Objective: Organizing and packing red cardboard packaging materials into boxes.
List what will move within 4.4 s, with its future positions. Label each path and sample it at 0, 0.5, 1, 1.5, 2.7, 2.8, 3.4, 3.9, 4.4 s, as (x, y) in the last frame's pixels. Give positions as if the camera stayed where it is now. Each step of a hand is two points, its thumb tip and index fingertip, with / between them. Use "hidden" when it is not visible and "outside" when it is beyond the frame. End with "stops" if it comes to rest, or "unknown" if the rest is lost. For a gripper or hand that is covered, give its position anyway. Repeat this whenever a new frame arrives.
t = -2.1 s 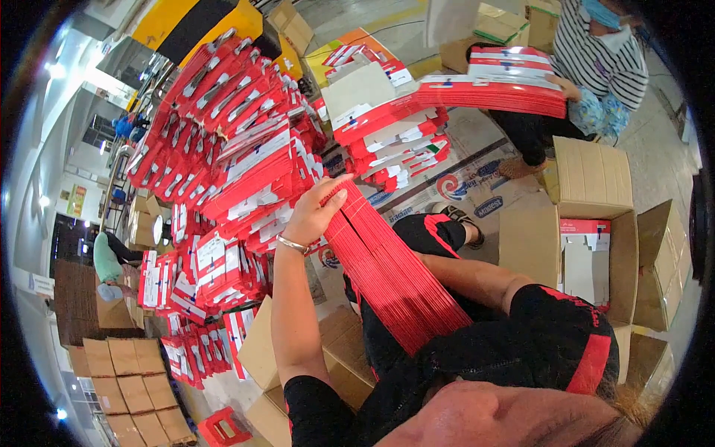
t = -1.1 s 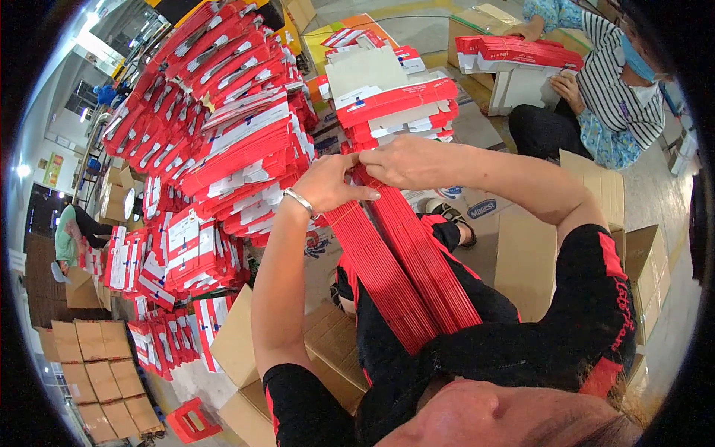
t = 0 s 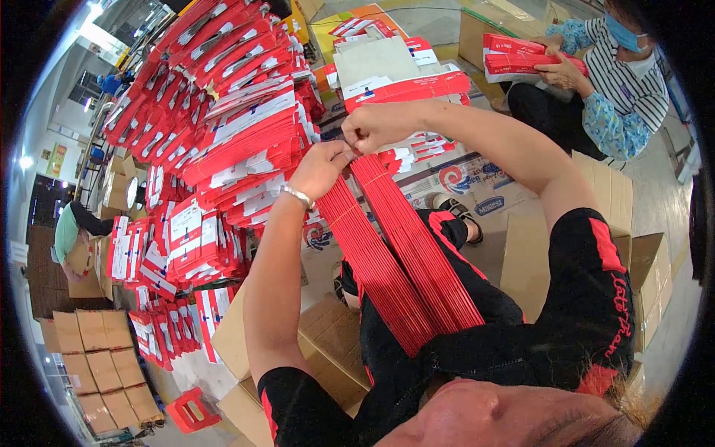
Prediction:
banded bundle of flat red cartons: (374, 266) (378, 261) (380, 262) (385, 286) (385, 289) (385, 288) (385, 287) (378, 269) (374, 271)
banded bundle of flat red cartons: (418, 244) (427, 235) (425, 236) (423, 251) (420, 251) (420, 251) (422, 260) (427, 247) (426, 248)
left hand: (350, 155)/(348, 160) (357, 170)/(363, 171) (316, 144)/(341, 156) (362, 193)/(360, 189) (356, 199)/(352, 195) (362, 206)/(358, 204) (362, 205)/(363, 202) (366, 226)/(332, 196) (342, 218)/(312, 192)
right hand: (361, 150)/(361, 147) (366, 179)/(364, 182) (396, 150)/(381, 147) (390, 172)/(390, 164) (393, 173)/(391, 165) (393, 174)/(392, 165) (385, 201)/(387, 190) (413, 220)/(414, 182) (377, 194)/(392, 125)

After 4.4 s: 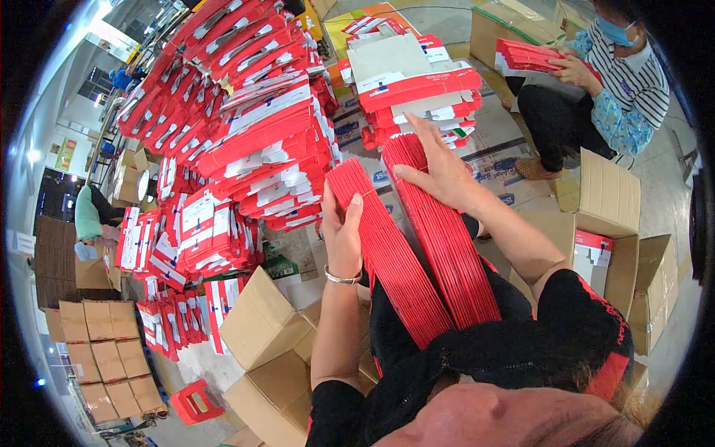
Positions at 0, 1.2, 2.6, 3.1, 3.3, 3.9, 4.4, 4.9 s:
banded bundle of flat red cartons: (389, 255) (436, 236) (420, 242) (417, 245) stops
banded bundle of flat red cartons: (441, 232) (477, 224) (466, 220) stops
left hand: (359, 200)/(330, 176) (421, 227)/(392, 188) (430, 265)/(384, 209) (391, 263)/(379, 222) (426, 265)/(401, 251) (397, 273)/(391, 256) (425, 267)/(403, 260) (428, 270)/(402, 262)
right hand: (395, 178)/(410, 113) (430, 250)/(443, 170) (420, 254)/(428, 184) (422, 257)/(429, 185) (422, 256)/(430, 185) (427, 252)/(432, 185) (421, 252)/(426, 188) (421, 256)/(426, 190)

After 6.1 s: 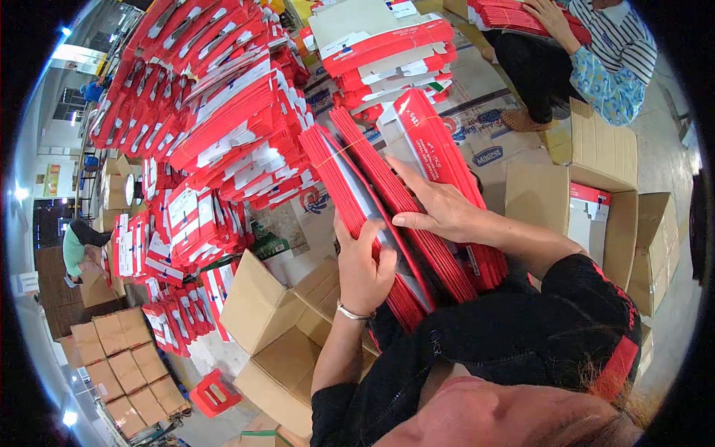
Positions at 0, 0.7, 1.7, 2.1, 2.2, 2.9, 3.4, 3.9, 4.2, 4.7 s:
banded bundle of flat red cartons: (383, 218) (383, 214) (380, 216) (378, 219) (374, 223) (366, 232) (350, 259) stops
banded bundle of flat red cartons: (442, 181) (442, 181) (442, 181) (442, 181) (442, 181) (442, 181) (427, 197) (420, 200) (413, 204) (414, 203)
left hand: (391, 243)/(379, 233) (399, 240)/(383, 228) (419, 246)/(386, 236) (401, 250)/(379, 238) (395, 247)/(379, 234) (385, 256)/(359, 222) (393, 212)/(368, 181) (376, 206)/(342, 161) (377, 198)/(364, 185) (369, 202)/(357, 190)
right hand: (396, 219)/(394, 153) (396, 221)/(395, 153) (397, 225)/(380, 169) (398, 213)/(380, 167) (396, 216)/(376, 168) (404, 202)/(396, 144) (393, 156)/(399, 111) (382, 164)/(389, 105) (375, 165)/(378, 110) (378, 160)/(381, 110)

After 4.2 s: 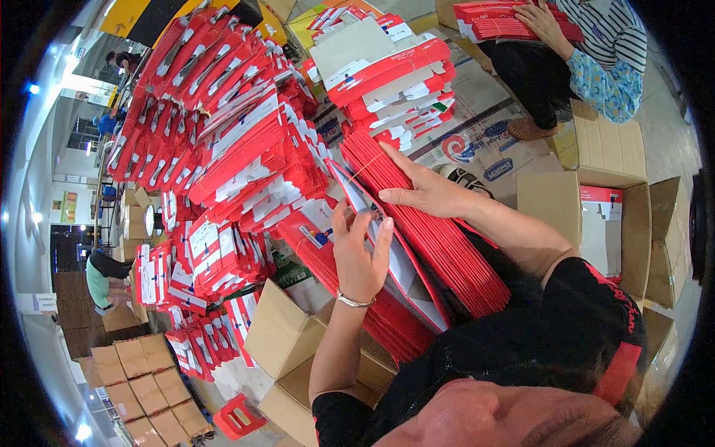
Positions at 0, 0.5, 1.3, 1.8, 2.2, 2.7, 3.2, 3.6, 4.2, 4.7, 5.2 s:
banded bundle of flat red cartons: (422, 229) (427, 227) (424, 233) (423, 234) (419, 236) (416, 238) (413, 248) (404, 247) (401, 244) (401, 249) (395, 251)
left hand: (387, 227)/(373, 215) (379, 231)/(367, 221) (397, 227)/(373, 225) (394, 228)/(373, 228) (377, 240)/(369, 223) (385, 239)/(367, 229) (395, 229)/(365, 226) (374, 238)/(359, 230) (389, 238)/(371, 227) (385, 245)/(368, 231) (392, 243)/(368, 232)
right hand: (382, 196)/(382, 140) (384, 191)/(384, 140) (377, 192)/(375, 143) (375, 188)/(372, 146) (375, 187)/(371, 146) (377, 184)/(370, 147) (370, 190)/(360, 157) (371, 192)/(364, 157) (368, 195)/(360, 164) (369, 196)/(359, 160) (368, 194)/(360, 158)

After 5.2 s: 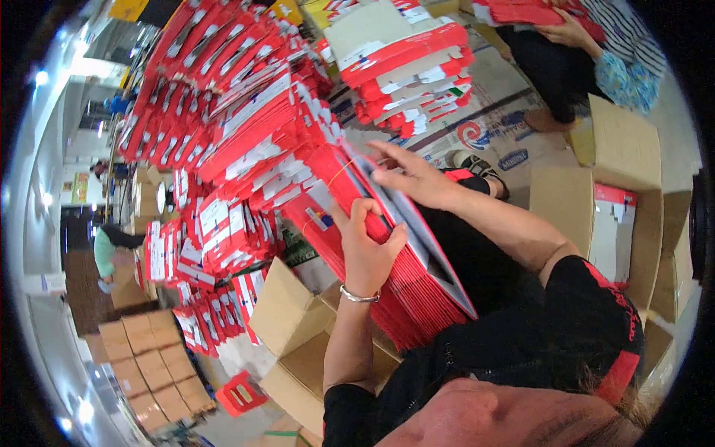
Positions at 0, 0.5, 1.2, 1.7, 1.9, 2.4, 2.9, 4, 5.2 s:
banded bundle of flat red cartons: (352, 268) (352, 268) (380, 291) (394, 321) (352, 350) hidden hidden hidden hidden
banded bundle of flat red cartons: (393, 240) (430, 216) (327, 138) (359, 254) (319, 280) (354, 382) (349, 356) hidden (340, 338)
thick stack of flat red-and-white cartons: (248, 132) (248, 132) (248, 132) (248, 132) hidden hidden hidden (250, 129) (358, 166)
left hand: (394, 231)/(369, 220) (417, 254)/(360, 219) (328, 286)/(320, 274) (323, 314)/(322, 300) (272, 358)/(281, 338) (325, 403)/(333, 404) (323, 376)/(321, 376) (230, 143)/(240, 145) (266, 210)/(279, 190)
right hand: (371, 181)/(365, 143) (402, 203)/(365, 210) (370, 111)/(374, 84) (389, 224)/(395, 216) (339, 249)/(335, 231) (359, 376)/(355, 338) (357, 360)/(350, 342) (247, 87)/(247, 85) (353, 81)/(316, 77)

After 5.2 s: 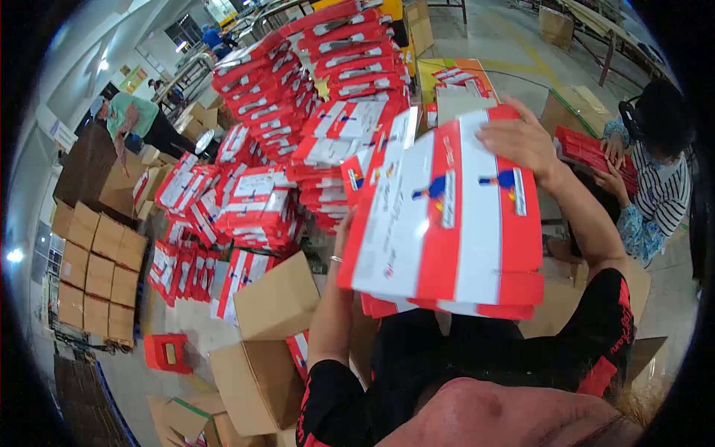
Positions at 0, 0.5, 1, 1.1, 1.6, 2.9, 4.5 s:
thick stack of flat red-and-white cartons: (441, 212) (454, 274) (465, 277) (471, 277) (457, 271) (409, 259) (491, 251)
left hand: (338, 207)/(354, 199) (376, 261)/(392, 257) (386, 251)/(401, 246) (389, 252)/(403, 247) (369, 261)/(397, 251) (370, 296)/(320, 266) (468, 267)/(454, 225)
right hand: (492, 157)/(482, 143) (515, 259)/(502, 248) (527, 234)/(521, 205) (530, 231)/(531, 201) (515, 254)/(515, 244) (389, 233)/(400, 197) (467, 255)/(487, 213)

